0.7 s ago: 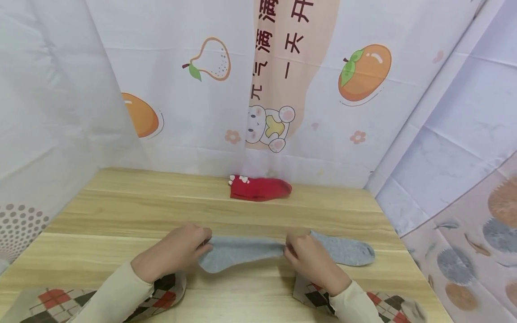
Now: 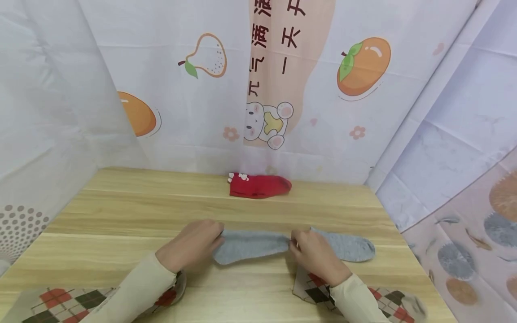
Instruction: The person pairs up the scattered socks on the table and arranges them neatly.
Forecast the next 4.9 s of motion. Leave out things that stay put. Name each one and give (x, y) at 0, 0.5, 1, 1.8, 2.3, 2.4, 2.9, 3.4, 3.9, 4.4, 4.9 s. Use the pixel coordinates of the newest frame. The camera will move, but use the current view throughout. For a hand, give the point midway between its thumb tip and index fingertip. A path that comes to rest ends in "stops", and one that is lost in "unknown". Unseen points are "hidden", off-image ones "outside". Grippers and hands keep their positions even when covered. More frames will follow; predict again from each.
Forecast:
gray ankle sock: (250, 245) (255, 249) (254, 251) (271, 252) stops
gray ankle sock: (344, 246) (344, 246) (344, 246) (344, 246) (344, 246) (344, 246) (344, 246) (344, 246) (344, 246) (342, 244) (344, 235)
left hand: (215, 244) (220, 246) (216, 242) (229, 232) (250, 228) (253, 229) (276, 226) (307, 229) (313, 232) (312, 233) (317, 227)
right hand: (290, 249) (294, 253) (293, 254) (301, 240) (341, 227) (346, 227) (356, 234) (359, 238) (363, 238) (362, 244) (369, 230)

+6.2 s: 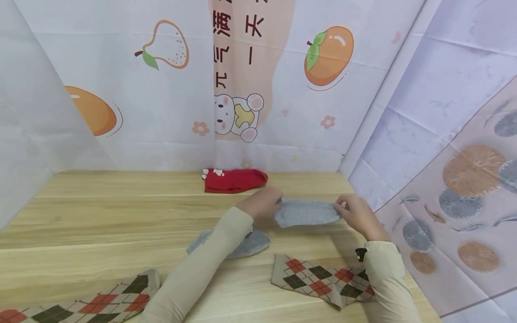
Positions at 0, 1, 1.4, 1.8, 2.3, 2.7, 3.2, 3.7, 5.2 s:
gray ankle sock: (307, 213) (286, 215) (282, 218) (274, 218) (260, 224) (250, 229) (239, 236) (229, 241) (229, 244)
left hand: (278, 208) (255, 215) (251, 217) (241, 219) (226, 226) (215, 231) (205, 237) (193, 240) (211, 263)
right hand: (335, 209) (317, 213) (314, 215) (306, 215) (294, 218) (285, 222) (274, 229) (263, 234) (242, 264)

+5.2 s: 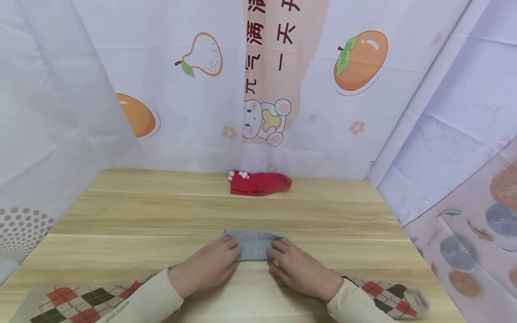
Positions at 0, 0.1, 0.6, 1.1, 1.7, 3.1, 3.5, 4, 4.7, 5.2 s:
gray ankle sock: (254, 245) (253, 244) (254, 243) (255, 238) (257, 228) (259, 203) (261, 202) (257, 203) stops
left hand: (237, 261) (235, 261) (235, 261) (235, 256) (239, 246) (245, 221) (253, 216) (230, 215) (136, 251) (86, 284)
right hand: (266, 265) (266, 265) (266, 263) (267, 256) (267, 245) (270, 215) (260, 223) (249, 229) (217, 237) (192, 242)

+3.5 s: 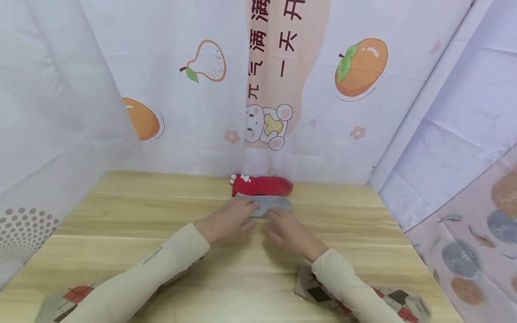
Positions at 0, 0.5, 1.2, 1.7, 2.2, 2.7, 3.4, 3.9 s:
beige argyle sock: (74, 295) (74, 295) (74, 295) (74, 295) (127, 287) (128, 289) (161, 275) (190, 261)
left hand: (254, 219) (232, 218) (138, 251) (89, 284) (62, 301) (58, 304) (96, 284) (129, 263)
right hand: (261, 226) (250, 232) (218, 239) (194, 244) (195, 255) (200, 253) (236, 251) (263, 245)

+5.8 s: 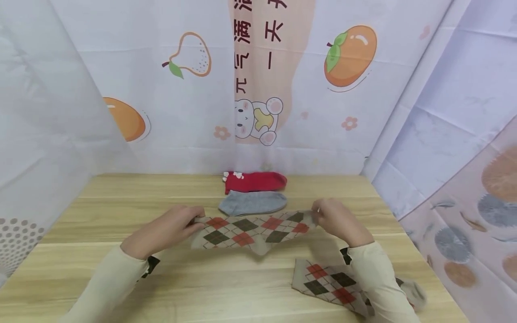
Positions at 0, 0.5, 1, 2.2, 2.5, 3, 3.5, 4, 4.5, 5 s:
beige argyle sock: (254, 231) (252, 232) (252, 237) (242, 233) stops
left hand: (197, 230) (202, 231) (204, 235) (210, 231) (215, 231) (227, 235) (240, 244) (262, 252) (276, 263) (297, 268)
right hand: (313, 217) (315, 222) (311, 228) (304, 230) (306, 231) (325, 236) (349, 248) (369, 264) (381, 282) (399, 290)

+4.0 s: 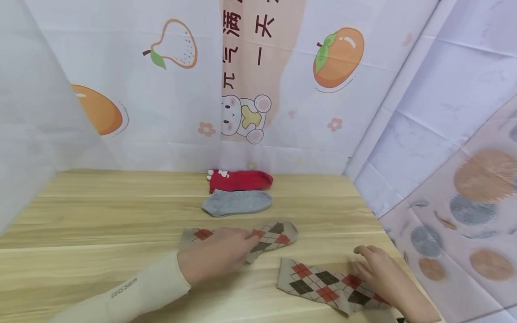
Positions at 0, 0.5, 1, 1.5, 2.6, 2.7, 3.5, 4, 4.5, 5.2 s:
beige argyle sock: (338, 288) (338, 288) (338, 288) (339, 286) (336, 280) (334, 279) (299, 273) (279, 276) (264, 269) (247, 253)
left hand: (249, 253) (264, 264) (284, 268) (288, 272) (271, 263) (270, 265) (239, 264) (219, 270) (205, 260) (188, 244)
right hand: (353, 262) (364, 279) (380, 285) (386, 288) (393, 294) (393, 293) (360, 271) (344, 268) (332, 260) (313, 243)

